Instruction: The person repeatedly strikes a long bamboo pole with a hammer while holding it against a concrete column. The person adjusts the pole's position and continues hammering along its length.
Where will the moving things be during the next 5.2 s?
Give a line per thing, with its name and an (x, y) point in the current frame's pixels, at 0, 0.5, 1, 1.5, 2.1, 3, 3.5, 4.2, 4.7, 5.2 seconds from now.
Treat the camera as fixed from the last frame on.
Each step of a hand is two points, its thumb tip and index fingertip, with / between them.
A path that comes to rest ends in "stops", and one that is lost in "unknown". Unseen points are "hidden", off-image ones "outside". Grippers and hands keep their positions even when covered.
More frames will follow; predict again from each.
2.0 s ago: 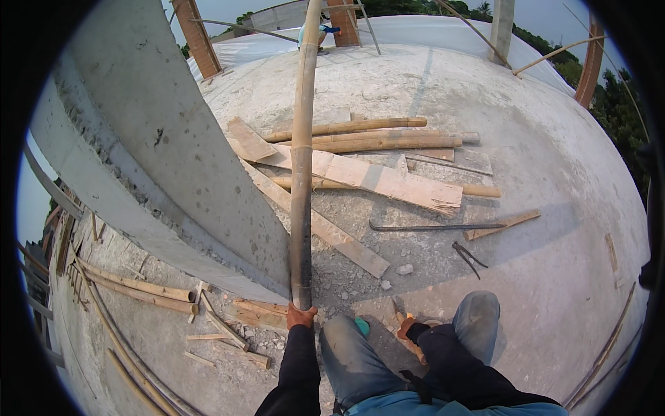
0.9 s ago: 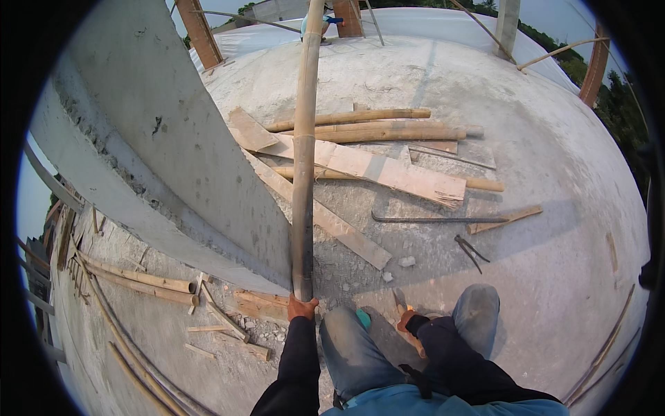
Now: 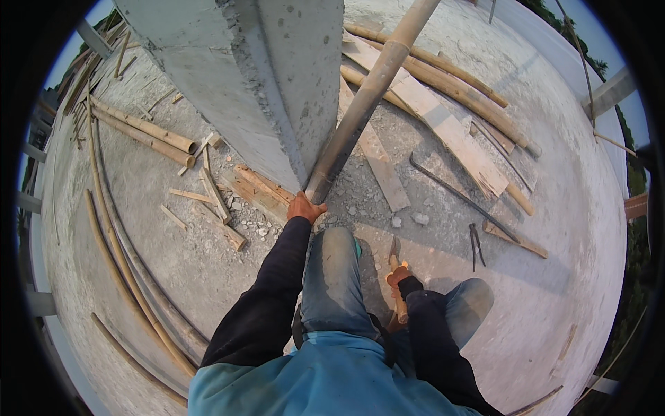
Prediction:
long bamboo pole with a darkened section: (369, 95) (369, 92) (369, 91) (371, 91) (370, 92) (372, 93) (368, 94) (376, 75) stops
hatchet-style hammer with wooden handle: (398, 280) (394, 280) (392, 278) (395, 278) (395, 279) (395, 279) (392, 278) (385, 276) stops

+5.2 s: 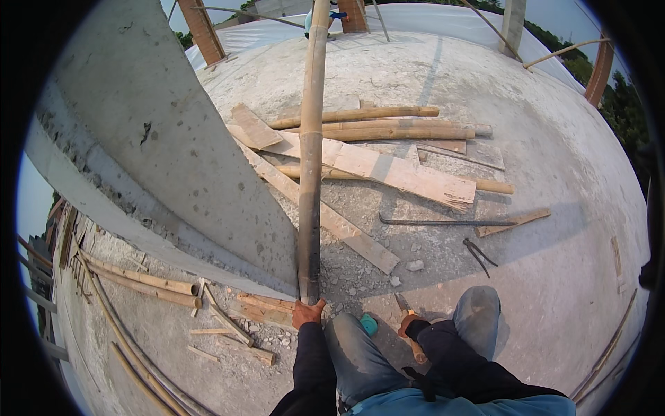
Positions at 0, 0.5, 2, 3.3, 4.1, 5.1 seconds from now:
long bamboo pole with a darkened section: (311, 164) (311, 164) (314, 184) (314, 189) (311, 174) (295, 186)
hatchet-style hammer with wooden handle: (410, 328) (410, 328) (418, 326) (418, 327) (421, 323) (393, 306)
right hand: (402, 335)/(407, 329) (402, 335)/(408, 330) (413, 331)/(418, 330) (408, 332)/(415, 331) (414, 321)/(417, 326) (392, 294)/(388, 294)

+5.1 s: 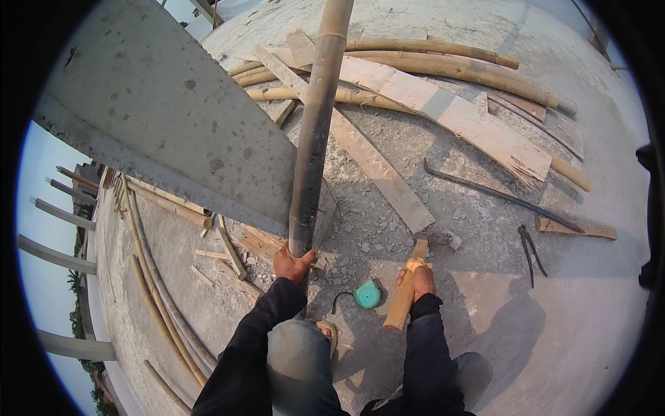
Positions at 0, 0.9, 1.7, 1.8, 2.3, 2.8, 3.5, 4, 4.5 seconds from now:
long bamboo pole with a darkened section: (319, 104) (335, 153) (330, 150) (333, 135) (339, 91) stops
hatchet-style hammer with wooden handle: (409, 281) (425, 255) stops
left hand: (314, 251)/(298, 244) (329, 252)/(308, 246) (322, 250)/(309, 246) stops
right hand: (413, 266)/(408, 264) (341, 238)/(351, 231) (302, 236)/(318, 228) (302, 237)/(318, 227) (301, 242)/(323, 228) stops

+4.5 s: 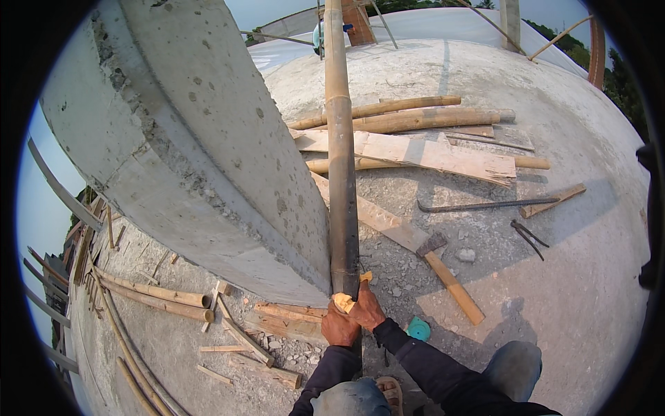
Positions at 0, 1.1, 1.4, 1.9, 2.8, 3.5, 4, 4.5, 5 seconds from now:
long bamboo pole with a darkened section: (341, 152) (345, 170) (345, 168) (345, 171) (343, 171) (341, 159) stops
right hand: (333, 308)/(354, 282) (336, 300)/(351, 283) (337, 298)/(350, 282) (337, 297)/(350, 282) (334, 300)/(354, 283) (334, 305)/(352, 281) (346, 301)/(352, 284) (410, 275)/(419, 265) (452, 297)/(462, 286)

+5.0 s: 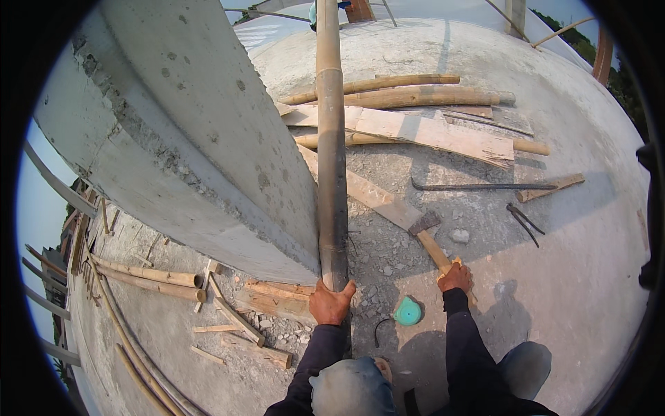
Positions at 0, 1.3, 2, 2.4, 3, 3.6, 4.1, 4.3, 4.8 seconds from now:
long bamboo pole with a darkened section: (331, 133) (328, 136) (325, 182) (325, 185) (326, 190) stops
hatchet-style hammer with wooden handle: (443, 262) (405, 269) (420, 276) (415, 273) (453, 276) (439, 280) (403, 279) (388, 284) (383, 285)
right hand: (444, 278)/(455, 267) (406, 258)/(403, 254) (406, 283)/(405, 282) (399, 278)/(401, 275) (435, 272)/(436, 260) (431, 276)/(435, 262) (402, 280)/(405, 275) (380, 287)/(380, 280) (370, 282)/(371, 280)

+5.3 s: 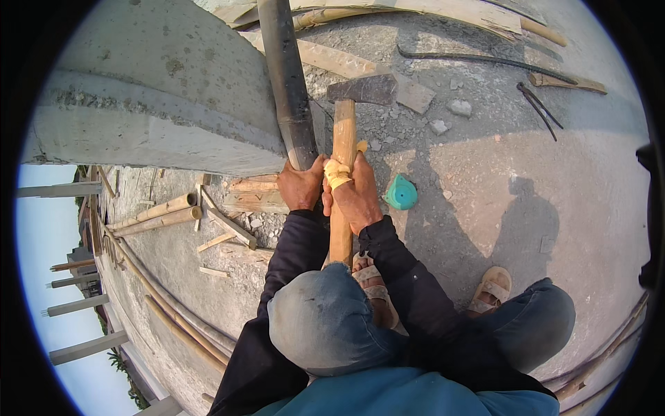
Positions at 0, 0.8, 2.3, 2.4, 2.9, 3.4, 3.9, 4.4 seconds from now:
long bamboo pole with a darkened section: (284, 57) (284, 51) (290, 71) stops
hatchet-style hammer with wooden handle: (343, 161) (337, 158) (342, 164) (398, 157) (377, 156) (362, 156) (341, 167) (332, 164)
left hand: (321, 156)/(302, 160) (316, 180)/(300, 177) (323, 182)/(305, 174) stops
right hand: (328, 166)/(332, 162) (326, 155)/(327, 158) (336, 157)/(334, 155) (396, 141)/(393, 136) (374, 143)/(372, 140) (354, 142)/(354, 141) (331, 160)/(331, 157) (321, 158)/(321, 155)

